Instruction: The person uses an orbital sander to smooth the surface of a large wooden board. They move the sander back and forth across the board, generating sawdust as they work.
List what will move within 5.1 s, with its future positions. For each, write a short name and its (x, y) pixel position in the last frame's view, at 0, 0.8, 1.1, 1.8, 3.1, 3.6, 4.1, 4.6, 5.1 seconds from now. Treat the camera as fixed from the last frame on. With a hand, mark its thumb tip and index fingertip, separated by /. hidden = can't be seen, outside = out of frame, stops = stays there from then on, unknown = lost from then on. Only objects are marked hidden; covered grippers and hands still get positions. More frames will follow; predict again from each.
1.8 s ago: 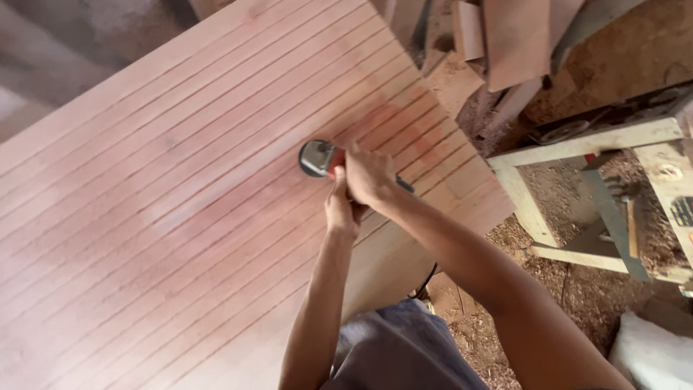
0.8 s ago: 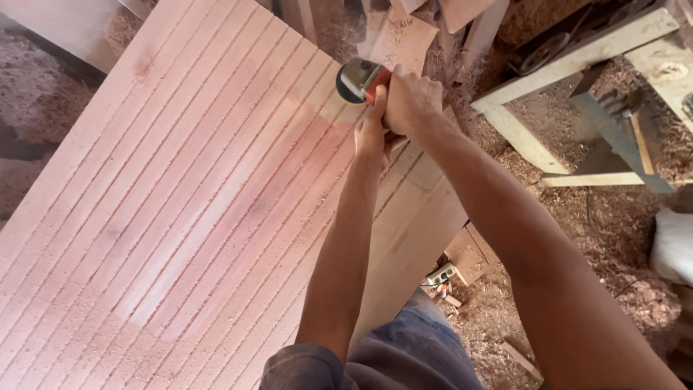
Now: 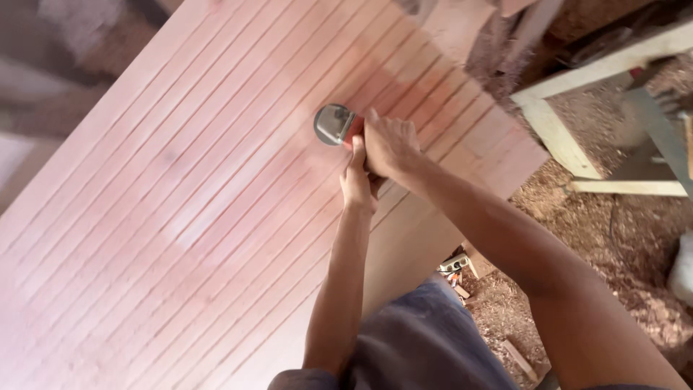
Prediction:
red and silver corded disc sander: (351, 128) (241, 280) (326, 202) (495, 55) (295, 311) (352, 259) (475, 152) (501, 126) (414, 216)
left hand: (354, 140)/(371, 139) (250, 288)/(271, 277) (332, 214)/(351, 213) (506, 62)/(506, 71) (297, 322)/(317, 297) (357, 271)/(371, 255) (486, 162)/(491, 163) (515, 133)/(517, 141) (422, 227)/(435, 219)
right hand: (356, 148)/(375, 127) (249, 289)/(256, 265) (335, 213)/(348, 195) (504, 76)/(517, 59) (303, 313)/(310, 302) (360, 262)/(369, 246) (483, 164)/(499, 149) (512, 145)/(527, 123) (411, 233)/(435, 209)

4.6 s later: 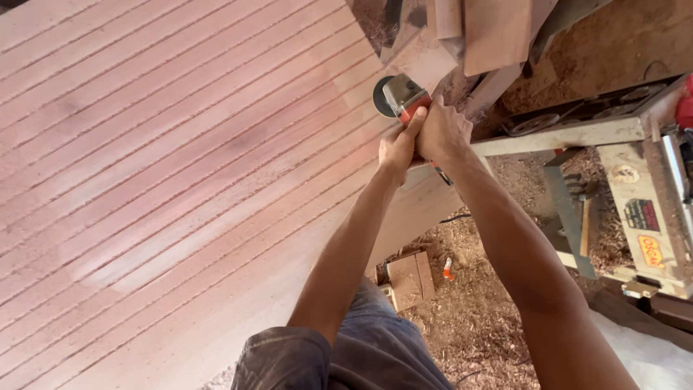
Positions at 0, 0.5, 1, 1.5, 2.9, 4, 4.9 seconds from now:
red and silver corded disc sander: (413, 105) (316, 168) (194, 232) (196, 260) (394, 132) (188, 295) (371, 201)
left hand: (419, 109)/(424, 124) (319, 176)/(336, 179) (196, 246)/(227, 234) (202, 273)/(222, 267) (397, 142)/(401, 145) (186, 308)/(219, 279) (375, 210)/(379, 203)
right hand: (418, 126)/(434, 110) (309, 182)/(338, 166) (198, 245)/(214, 231) (205, 267)/(218, 252) (392, 144)/(410, 134) (202, 297)/(216, 279) (375, 206)/(390, 201)

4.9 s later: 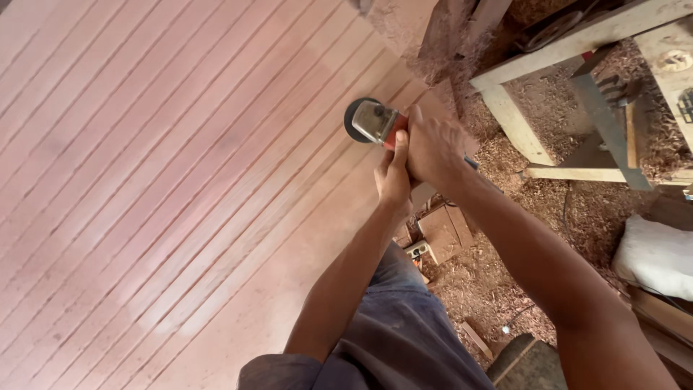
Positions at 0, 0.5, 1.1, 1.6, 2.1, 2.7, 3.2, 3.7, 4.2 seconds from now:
red and silver corded disc sander: (393, 129) (419, 78) (329, 163) (234, 249) (285, 253) (399, 131) (434, 123) (330, 228) (414, 149)
left hand: (397, 135)/(404, 132) (429, 79)/(431, 87) (332, 171)/(348, 164) (236, 260)/(257, 237) (287, 263)/(311, 249) (407, 140)/(412, 143) (439, 135)/(437, 141) (332, 240)/(349, 224) (423, 159)/(421, 164)
right hand: (399, 134)/(415, 126) (430, 94)/(446, 80) (333, 175)/(349, 158) (241, 255)/(254, 242) (292, 259)/(303, 240) (402, 141)/(427, 132) (437, 135)/(450, 127) (338, 240)/(355, 219) (420, 158)/(434, 145)

